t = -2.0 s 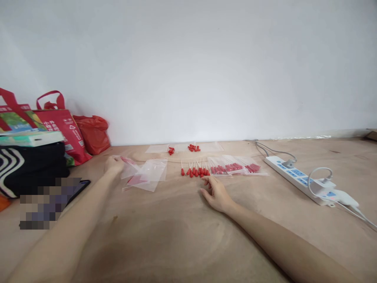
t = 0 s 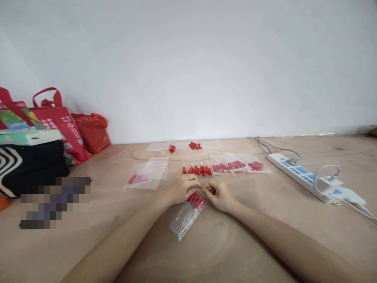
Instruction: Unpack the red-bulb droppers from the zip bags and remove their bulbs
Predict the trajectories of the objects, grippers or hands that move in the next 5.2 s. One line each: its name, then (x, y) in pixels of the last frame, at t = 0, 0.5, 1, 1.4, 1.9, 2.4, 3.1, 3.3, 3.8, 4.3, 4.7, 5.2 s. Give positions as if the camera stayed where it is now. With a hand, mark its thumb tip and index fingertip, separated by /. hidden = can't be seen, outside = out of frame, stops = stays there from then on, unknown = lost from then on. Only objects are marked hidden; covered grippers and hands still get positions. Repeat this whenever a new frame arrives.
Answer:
clear zip bag: (188, 213) (189, 214) (189, 214) (190, 215) (190, 211) (197, 202) (193, 197) (195, 198) (196, 198) (194, 196) (193, 195) (190, 193)
bunch of red-bulb droppers: hidden hidden hidden hidden hidden hidden hidden hidden (201, 195) (206, 189) (223, 157) (196, 166)
left hand: (198, 189)/(200, 192) (198, 188)/(197, 192) (199, 190)/(197, 193) (198, 189)/(201, 193) (193, 186)/(199, 188) (192, 215)/(199, 189) (192, 209)/(198, 191) (191, 207)/(198, 192) stops
right hand: (203, 191)/(203, 194) (206, 190)/(200, 191) (208, 196)/(203, 195) (208, 192)/(203, 196) (212, 191)/(211, 195) (213, 194)/(204, 194) (202, 198)/(198, 190) (203, 204)/(199, 197) (204, 204)/(201, 197) (212, 192)/(211, 188) (229, 155)/(231, 156) (193, 167)/(195, 165)

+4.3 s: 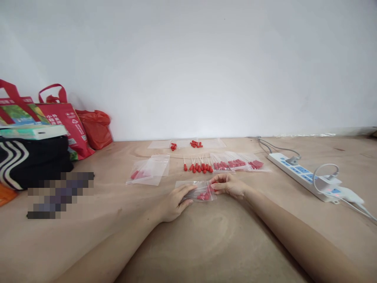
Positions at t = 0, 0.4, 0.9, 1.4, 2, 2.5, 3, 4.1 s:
clear zip bag: (195, 191) (194, 190) (191, 188) (188, 189) (189, 188) (188, 188) stops
bunch of red-bulb droppers: (206, 185) (224, 155) (197, 163) (199, 162) (199, 162) (199, 162) hidden hidden
bunch of red-bulb droppers: (199, 197) (199, 197) (199, 197) (199, 197) (200, 190) (222, 165) (207, 163) (205, 165)
red-bulb dropper: (186, 166) (186, 166) (186, 166) (186, 166) (186, 166) (186, 166) hidden (169, 165)
left hand: (191, 201)/(198, 189) (191, 201)/(198, 190) (190, 202)/(195, 190) (185, 194)/(192, 186) (188, 200)/(193, 183) (186, 196)/(192, 188) (200, 167)/(206, 164) (164, 169)/(165, 167)
right hand: (212, 189)/(211, 184) (230, 153)/(231, 153) (194, 164)/(196, 163) (205, 188)/(204, 188) (207, 196)/(206, 192) (230, 166)/(229, 166) (211, 165)/(206, 162) (198, 191)/(206, 194)

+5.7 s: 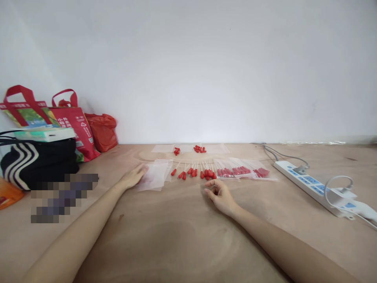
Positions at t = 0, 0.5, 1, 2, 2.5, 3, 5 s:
clear zip bag: (141, 181) hidden hidden (200, 213) (194, 212) (193, 214) (192, 217)
right hand: (206, 191)/(206, 188) (207, 192)/(206, 189) (201, 194)/(201, 191) (215, 190)/(218, 197) (211, 203)/(206, 193) (213, 213)/(210, 194) (217, 211)/(212, 210)

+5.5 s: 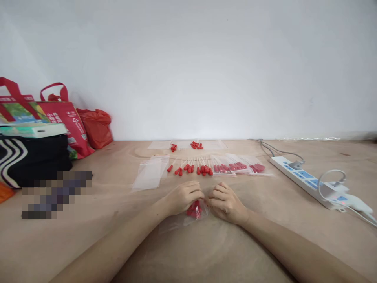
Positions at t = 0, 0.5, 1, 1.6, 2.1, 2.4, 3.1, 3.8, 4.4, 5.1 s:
clear zip bag: (186, 215) (187, 215) (189, 205) (191, 199) (191, 200) (193, 200) (193, 200) (191, 200) (187, 201) (187, 201)
bunch of red-bulb droppers: hidden hidden hidden hidden hidden (198, 198) (209, 198) (230, 171) (197, 163) (202, 167)
left hand: (200, 197)/(203, 202) (201, 198)/(198, 203) (189, 214)/(195, 193) (189, 202)/(195, 192) (189, 203)/(195, 194) (189, 204)/(195, 193) (187, 204)/(192, 193) (184, 203)/(189, 193) (175, 175)/(179, 170) (178, 177)/(180, 177)
right hand: (210, 203)/(208, 207) (209, 202)/(211, 209) (208, 202)/(211, 206) (199, 211)/(197, 190) (201, 211)/(201, 199) (205, 206)/(209, 203) (213, 204)/(215, 195) (235, 170)/(235, 169) (196, 165)/(194, 165) (205, 174)/(206, 178)

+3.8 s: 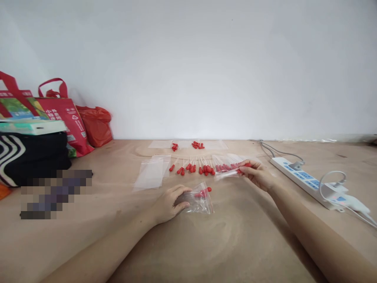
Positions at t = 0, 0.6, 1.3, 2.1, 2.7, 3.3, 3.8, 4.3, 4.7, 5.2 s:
clear zip bag: (194, 200) (190, 200) (190, 200) (193, 201) (194, 201) (194, 203) (196, 204) (187, 210) (153, 172) (152, 170)
bunch of red-bulb droppers: (234, 171) (200, 163) (206, 166) (210, 167) hidden hidden hidden hidden hidden hidden
bunch of red-bulb droppers: (199, 195) (199, 195) (199, 195) (195, 198) (203, 198) (224, 189) (217, 156) (199, 165) (202, 165) (202, 165)
left hand: (188, 203)/(193, 193) (178, 174)/(182, 170) (182, 176)/(183, 176) (192, 207)/(197, 191) (193, 209)/(197, 192) (193, 210)/(196, 193) (194, 204)/(198, 193) (183, 195)/(180, 197) (145, 168)/(140, 166) (163, 180)/(163, 172)
right hand: (239, 170)/(239, 169) (199, 164)/(196, 164) (208, 174)/(209, 177) (201, 209)/(199, 195) (211, 203)/(207, 197) (228, 195)/(225, 191) (215, 157)/(216, 150) (194, 168)/(190, 163) (201, 167)/(198, 165) (198, 166)/(202, 167)

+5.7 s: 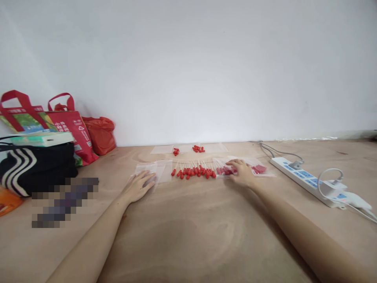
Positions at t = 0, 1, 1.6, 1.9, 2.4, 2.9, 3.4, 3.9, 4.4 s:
clear zip bag: (145, 176) (138, 188) stops
clear zip bag: (226, 169) (192, 217) (193, 223) (193, 221) (190, 222) (189, 224) (188, 227) (195, 213) (199, 208)
left hand: (154, 181)/(156, 173) (185, 190)/(189, 185) (204, 203)/(208, 205) (202, 201)/(205, 206) (199, 200)/(203, 208) (202, 204)/(205, 207) (209, 214)/(202, 220) (203, 214)/(206, 203) (199, 227)/(200, 195)
right hand: (231, 174)/(226, 166) (202, 194)/(204, 200) (207, 209)/(205, 190) (207, 207)/(206, 195) (212, 209)/(209, 215) (210, 211)/(210, 215) (210, 213)/(214, 217) (213, 211)/(215, 214) (210, 211)/(207, 210)

